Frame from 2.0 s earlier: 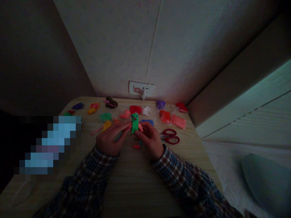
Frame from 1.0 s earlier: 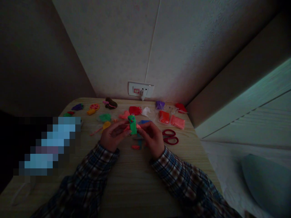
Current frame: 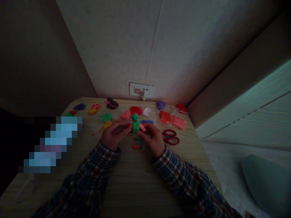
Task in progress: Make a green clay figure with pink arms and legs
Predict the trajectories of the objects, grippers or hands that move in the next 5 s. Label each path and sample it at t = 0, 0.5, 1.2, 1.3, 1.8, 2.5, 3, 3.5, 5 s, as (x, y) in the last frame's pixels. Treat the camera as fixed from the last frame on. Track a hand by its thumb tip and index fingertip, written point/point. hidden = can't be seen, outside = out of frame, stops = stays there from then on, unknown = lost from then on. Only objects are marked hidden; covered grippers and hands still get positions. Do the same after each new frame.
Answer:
right hand: (136, 132)/(138, 130) (134, 132)/(136, 131) (134, 132)/(137, 131) (135, 132)/(137, 131) (136, 131)/(139, 130) (137, 131)/(140, 129) (136, 132)/(138, 130) (136, 131)/(138, 127) (142, 131)/(139, 128)

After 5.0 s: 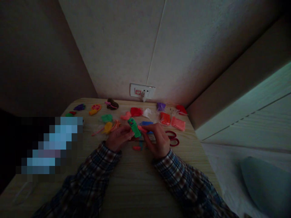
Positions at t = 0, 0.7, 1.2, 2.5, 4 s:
green clay figure with pink arms: (135, 128) (134, 128) (134, 127) (138, 131) (124, 121)
small pink clay piece: (137, 148) (137, 148) (137, 148) (137, 148) (148, 146)
left hand: (134, 133)/(134, 130) (134, 133)/(133, 131) (133, 132)/(132, 131) (137, 137)/(136, 132) (123, 126)/(124, 123)
right hand: (143, 132)/(140, 130) (143, 131)/(141, 128) (144, 131)/(143, 130) (135, 141)/(142, 115) (147, 147)/(144, 147)

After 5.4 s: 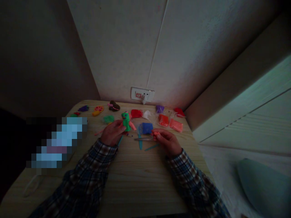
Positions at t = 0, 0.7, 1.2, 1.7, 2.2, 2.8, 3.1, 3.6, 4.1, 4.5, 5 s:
green clay figure with pink arms: (127, 122) (127, 122) (127, 122) (127, 122) (126, 122) (133, 125) (135, 127) (135, 144) (131, 140) stops
small pink clay piece: (156, 133) (160, 134) (161, 133) (160, 136) (156, 136) (160, 133) (160, 133) (164, 136) (164, 136) (164, 135) (154, 142)
left hand: (125, 127)/(127, 124) (125, 127)/(126, 123) (126, 127)/(127, 123) (126, 126)/(127, 123) (125, 126)/(127, 124) (132, 132)/(130, 125) (135, 133)/(134, 125) (132, 147)/(132, 140) (129, 144)/(130, 137) (125, 143)/(125, 133) (128, 148)/(127, 137)
right hand: (156, 135)/(153, 131) (162, 130)/(158, 135) (163, 130)/(158, 135) (161, 130)/(158, 136) (158, 135)/(154, 137) (158, 131)/(154, 133) (157, 132)/(153, 134) (159, 134)/(157, 132) (161, 133)/(157, 130) (162, 133)/(156, 127) (150, 140)/(148, 141)

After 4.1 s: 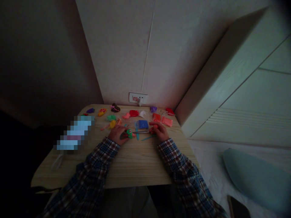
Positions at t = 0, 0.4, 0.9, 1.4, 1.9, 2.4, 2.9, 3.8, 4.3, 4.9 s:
green clay figure with pink arms: (130, 134) (130, 134) (130, 134) (134, 128) (139, 124) (137, 118) stops
small pink clay piece: (155, 127) (154, 125) (147, 130) (149, 126) (152, 118) (135, 127) (134, 129) (134, 131) stops
left hand: (129, 138)/(129, 132) (125, 135)/(125, 127) (127, 138)/(126, 130) (135, 129)/(133, 122) (138, 123)/(140, 116) (134, 127)/(135, 124) (135, 129)/(134, 130) (134, 131)/(133, 130) (135, 134)/(134, 133) (135, 132)/(133, 132)
right hand: (152, 125)/(150, 124) (153, 125)/(150, 122) (144, 129)/(143, 132) (144, 128)/(145, 125) (151, 117)/(148, 115) (136, 125)/(134, 125) (133, 129)/(131, 126) (134, 130)/(132, 128) (134, 132)/(132, 130) (135, 131)/(133, 130)

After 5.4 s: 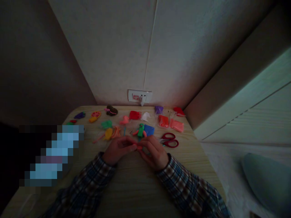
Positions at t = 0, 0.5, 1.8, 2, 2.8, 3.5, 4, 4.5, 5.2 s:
small pink clay piece: (139, 148) (138, 148) (138, 150) (138, 150) (149, 142) (149, 136) (150, 135) (147, 137) (155, 132)
small pink clay piece: hidden hidden hidden hidden (129, 142) (120, 135) (122, 138) (119, 139) (119, 135)
left hand: (138, 147)/(135, 147) (139, 149)/(135, 141) (139, 147)/(137, 146) (138, 147)/(137, 146) (132, 141)/(133, 143) (124, 133)/(125, 132) (127, 138)/(124, 135) (123, 135)/(120, 138) (122, 134)/(121, 132)
right hand: (139, 148)/(135, 146) (137, 150)/(133, 147) (138, 149)/(135, 148) (139, 149)/(134, 148) (147, 143)/(143, 141) (152, 138)/(144, 135) (150, 136)/(144, 135) (148, 139)/(142, 138) (155, 131)/(149, 135)

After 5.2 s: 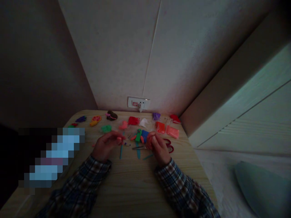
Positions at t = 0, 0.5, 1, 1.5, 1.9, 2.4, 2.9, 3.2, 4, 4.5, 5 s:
small pink clay piece: (152, 137) (153, 138) (149, 140) (148, 142) (152, 141) (152, 142) (151, 142) (148, 143) (147, 144) (145, 145) hidden
small pink clay piece: (119, 139) (119, 137) (117, 139) (113, 139) (113, 136) (113, 138) (114, 140) (115, 140) (120, 142) (122, 147) hidden
left hand: (122, 138)/(121, 136) (122, 137)/(122, 136) (122, 138)/(120, 139) (116, 137)/(115, 139) (116, 136)/(119, 129) (116, 136)/(117, 135) (119, 139)/(118, 136) (119, 140)/(120, 140) (121, 143)/(120, 140) (126, 150)/(126, 146) (130, 173)/(131, 172)
right hand: (152, 136)/(147, 140) (154, 134)/(150, 138) (147, 139)/(146, 141) (145, 142)/(147, 142) (151, 141)/(146, 137) (150, 143)/(148, 138) (150, 142)/(147, 140) (147, 144)/(147, 143) (145, 145)/(146, 142) (143, 145)/(141, 146) (135, 170)/(130, 169)

